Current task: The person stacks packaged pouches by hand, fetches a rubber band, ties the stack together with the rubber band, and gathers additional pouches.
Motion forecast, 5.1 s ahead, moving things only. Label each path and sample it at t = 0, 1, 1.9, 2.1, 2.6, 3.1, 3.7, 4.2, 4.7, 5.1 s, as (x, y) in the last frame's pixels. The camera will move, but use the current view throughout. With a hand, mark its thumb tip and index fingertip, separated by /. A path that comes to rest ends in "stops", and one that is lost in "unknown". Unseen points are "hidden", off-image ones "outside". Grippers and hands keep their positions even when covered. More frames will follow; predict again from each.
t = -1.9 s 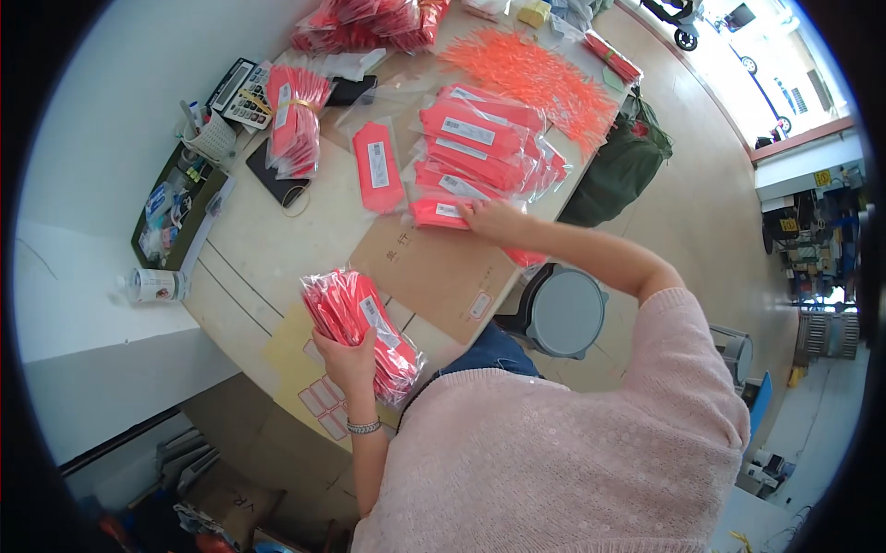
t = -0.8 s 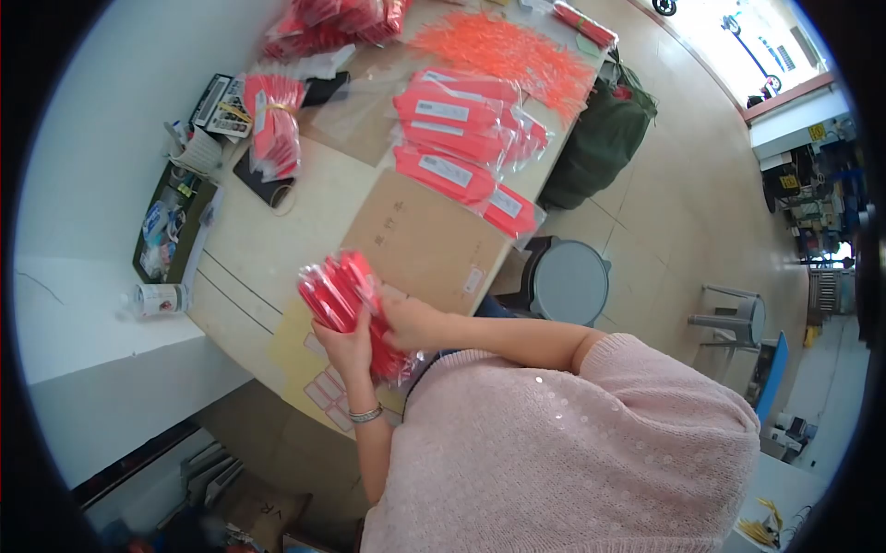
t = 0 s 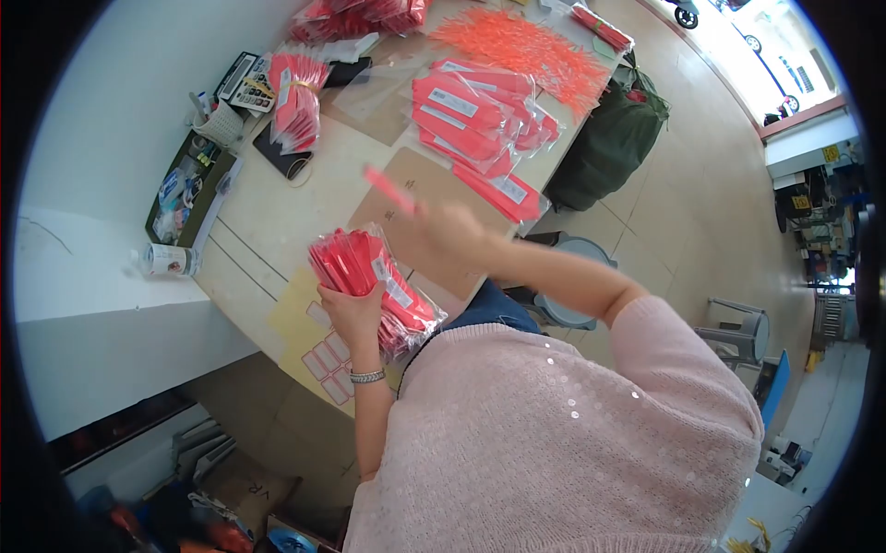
thick stack of red packaged pouches: (374, 286) (380, 279) (375, 278) (375, 278) (372, 277) (369, 278) (362, 278) (360, 280) (356, 282) (355, 286)
left hand: (380, 283)/(322, 285) (388, 284)/(336, 277) (383, 284)/(335, 280) (384, 284)/(338, 279) (381, 283)/(334, 280) (378, 283)/(332, 280) (358, 282)/(329, 280) (360, 285)/(327, 281) (349, 287)/(324, 283) (356, 292)/(323, 286)
right hand: (426, 233)/(426, 225) (415, 277)/(412, 251) (398, 298)/(409, 262) (401, 297)/(408, 263) (402, 286)/(400, 266) (404, 292)/(393, 271) (394, 295)/(385, 281) (379, 316)/(385, 281) (388, 304)/(372, 281) (382, 306)/(364, 282)

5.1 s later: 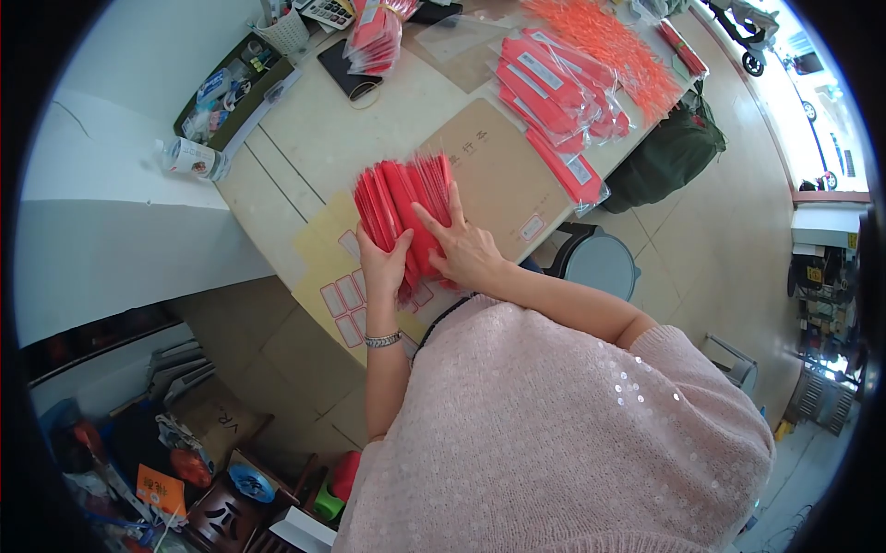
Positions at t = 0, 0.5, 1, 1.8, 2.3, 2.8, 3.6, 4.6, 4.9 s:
thick stack of red packaged pouches: (408, 221) (405, 223) (402, 220) (401, 222) (395, 225) (396, 220) (413, 214) (519, 301) (647, 439)
left hand: (408, 228)/(369, 215) (384, 224)/(366, 215) (399, 222)/(369, 214) (399, 231)/(345, 219) (393, 234)/(351, 219) (388, 234)/(352, 227) (440, 198)/(366, 217) (459, 307)/(477, 273) unknown
right hand: (434, 249)/(421, 219) (431, 250)/(420, 222) (430, 258)/(411, 222) (420, 264)/(412, 224) (420, 264)/(412, 224) (421, 267)/(413, 222) (434, 261)/(436, 218) (593, 251)/(594, 171) (682, 406)/(653, 382)

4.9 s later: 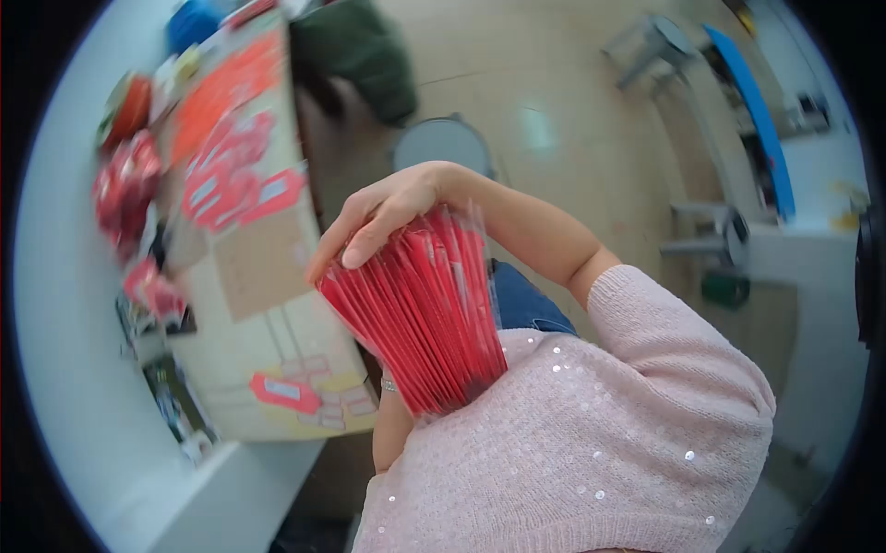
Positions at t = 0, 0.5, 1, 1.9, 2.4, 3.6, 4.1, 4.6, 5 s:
thick stack of red packaged pouches: (419, 311) hidden hidden hidden hidden (770, 153) (716, 126) (701, 100) (692, 115)
yellow rubber band: hidden hidden hidden (829, 215) (813, 163) (730, 157) (714, 128) (713, 91) (692, 135)
right hand: (349, 270)/(327, 286) (788, 217)/(772, 206) (824, 232)/(821, 230) (826, 212)/(823, 210) (813, 153)/(810, 154) (632, 100)/(637, 112) (706, 77)/(709, 81) (714, 84)/(714, 85) (648, 136)/(652, 131)

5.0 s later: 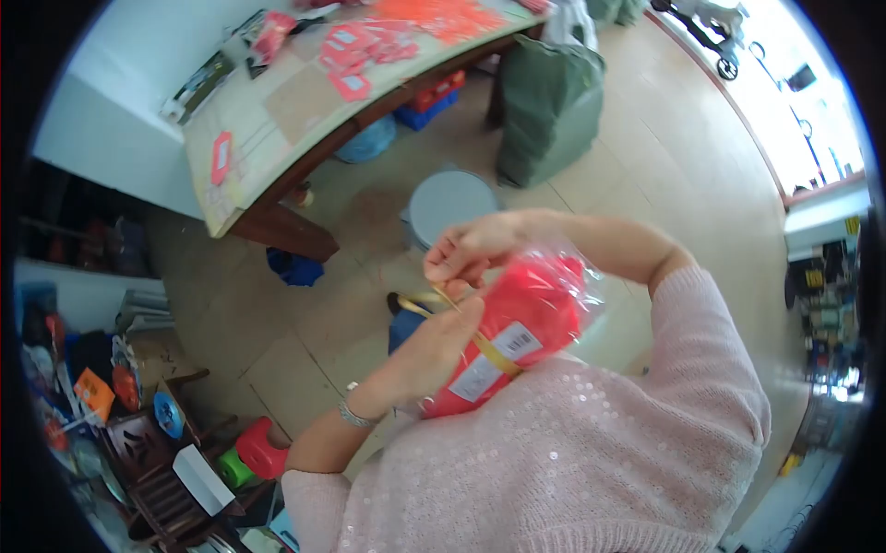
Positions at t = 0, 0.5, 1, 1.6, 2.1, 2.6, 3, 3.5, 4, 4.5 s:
thick stack of red packaged pouches: (508, 336) (228, 226) (220, 191) (246, 62) outside outside outside (232, 7) (234, 4) (235, 13)
yellow rubber band: (482, 346) (224, 234) (203, 197) (238, 44) (265, 1) outside outside (237, 9) (236, 7) (240, 19)
left hand: (476, 300)/(502, 309) (247, 231)/(280, 222) (227, 195)/(251, 186) (276, 89)/(281, 100) (287, 36)/(294, 39) (260, 35)/(265, 25) (252, 46)/(260, 47) (249, 48)/(248, 54) (250, 53)/(248, 58) (242, 45)/(244, 46)
right hand: (433, 278)/(450, 287) (268, 234)/(287, 251) (228, 180)/(232, 195) (247, 85)/(253, 88) (286, 21)/(286, 22) (268, 24)/(262, 40) (278, 30)/(274, 41) (254, 46)/(248, 39) (237, 33)/(238, 31) (253, 47)/(249, 54)

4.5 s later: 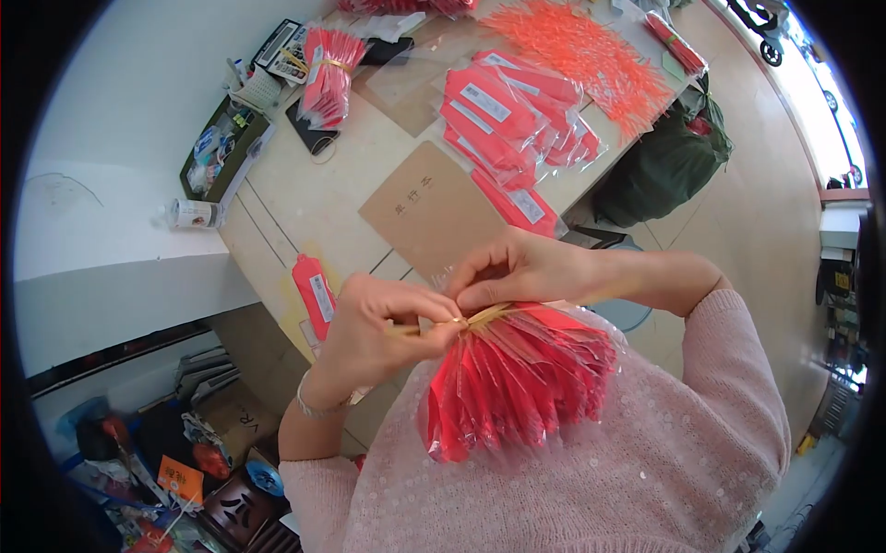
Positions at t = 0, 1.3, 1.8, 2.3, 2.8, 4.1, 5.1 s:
thick stack of red packaged pouches: (515, 377) (237, 193) (248, 194) stops
yellow rubber band: (478, 319) (236, 186) (245, 180) stops
red packaged pouch: (316, 296) (316, 296) (321, 301) (408, 194) (412, 213) (415, 213) (413, 202)
red packaged pouch: (487, 105) (487, 105) (487, 102) (430, 166) hidden hidden hidden
red packaged pouch: (518, 203) (518, 203) (518, 203) (518, 203) (518, 203) (518, 203) (442, 250)
left hand: (456, 327)/(455, 319) (293, 202)/(248, 206) (325, 309)/(303, 304) (405, 195)/(412, 180) (422, 211)/(412, 207) (424, 213)/(408, 205) (435, 208)/(414, 203)
right hand: (463, 299)/(447, 302) (442, 195)/(436, 199) (506, 125)/(513, 106) (455, 176)/(462, 169) (480, 163)/(490, 132) (465, 169)/(475, 138) (441, 245)/(440, 227)

